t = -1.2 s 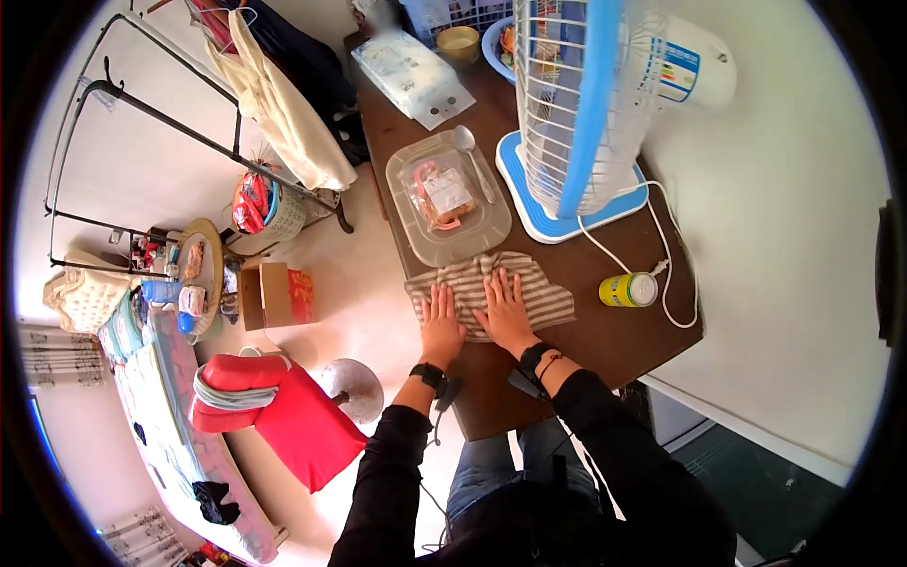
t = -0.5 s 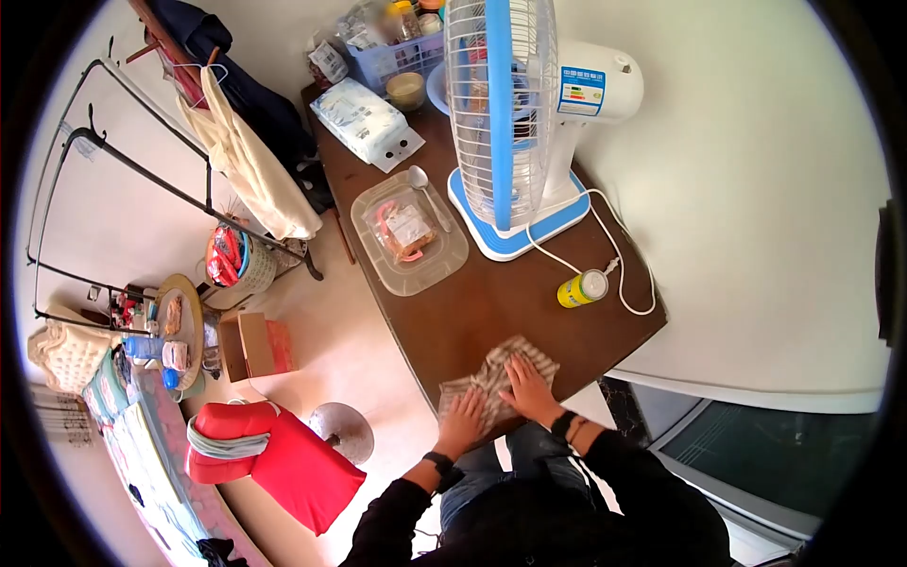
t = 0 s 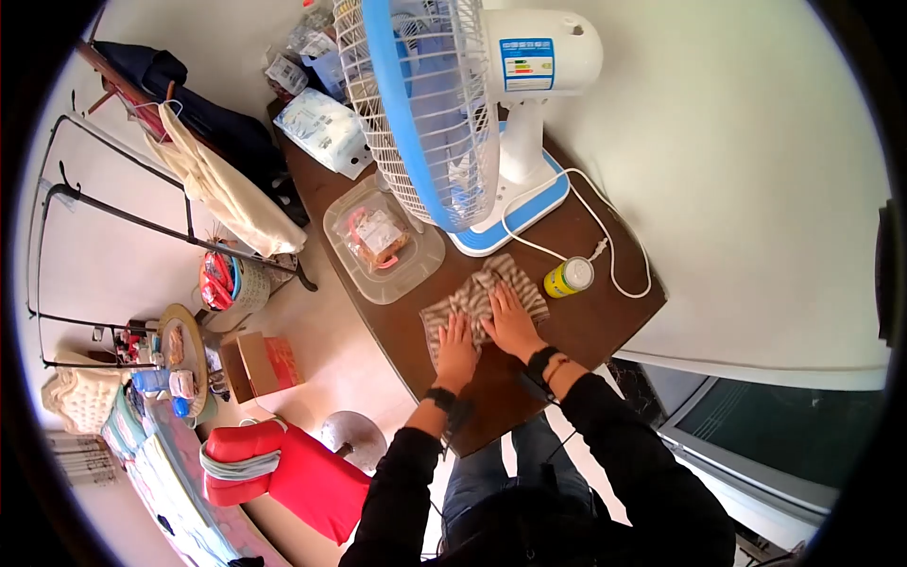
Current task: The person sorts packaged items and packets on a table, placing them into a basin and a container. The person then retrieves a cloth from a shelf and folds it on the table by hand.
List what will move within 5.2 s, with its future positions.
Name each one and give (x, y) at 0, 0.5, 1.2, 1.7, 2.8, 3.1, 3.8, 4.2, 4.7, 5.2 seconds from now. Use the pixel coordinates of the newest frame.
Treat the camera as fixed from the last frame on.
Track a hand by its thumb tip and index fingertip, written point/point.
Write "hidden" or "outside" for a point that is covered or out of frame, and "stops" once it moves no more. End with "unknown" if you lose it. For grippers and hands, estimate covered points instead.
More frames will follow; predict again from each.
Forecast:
brown striped cloth: (483, 302) (499, 388) (524, 392) (499, 385) (517, 403) (514, 407) (473, 418) (486, 411) (501, 456) (471, 375)
left hand: (473, 347)/(468, 320) (479, 418)/(485, 398) (513, 429)/(498, 411) (447, 383)/(443, 380) (506, 441)/(500, 420) (483, 431)/(464, 414) (434, 422)/(431, 411) (447, 411)/(448, 401) (443, 473)/(450, 460) (406, 363)/(402, 353)
right hand: (485, 320)/(495, 293) (516, 390)/(513, 375) (559, 389)/(544, 368) (525, 345)/(524, 339) (549, 406)/(536, 393) (546, 392)/(537, 373) (518, 391)/(523, 385) (471, 413)/(469, 394) (561, 445)/(568, 435) (529, 337)/(535, 324)

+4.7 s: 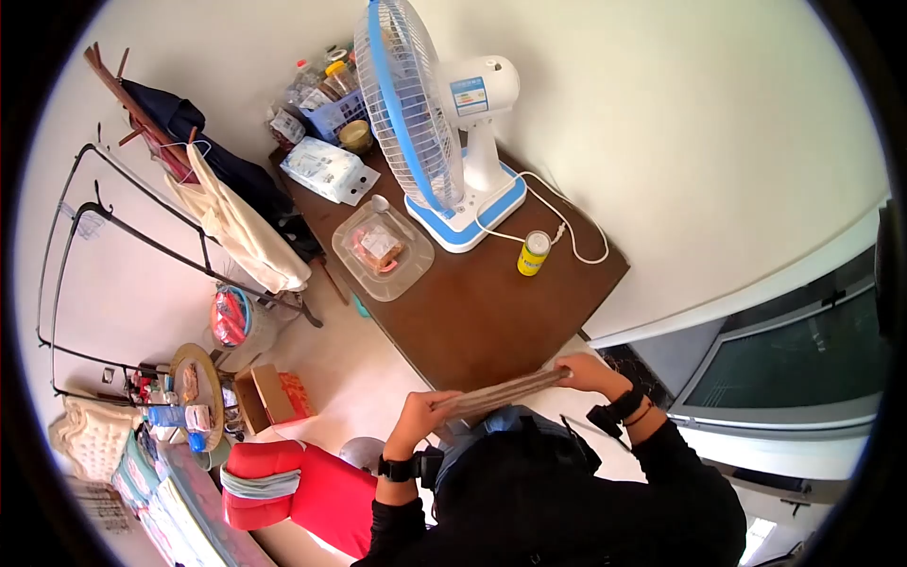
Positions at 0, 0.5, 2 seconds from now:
brown striped cloth: (502, 393) (468, 342) (472, 343)
left hand: (453, 404)/(457, 394) (413, 337)/(408, 330) (453, 365)/(458, 340)
right hand: (555, 384)/(559, 376) (511, 305)/(514, 295) (471, 352)/(494, 331)

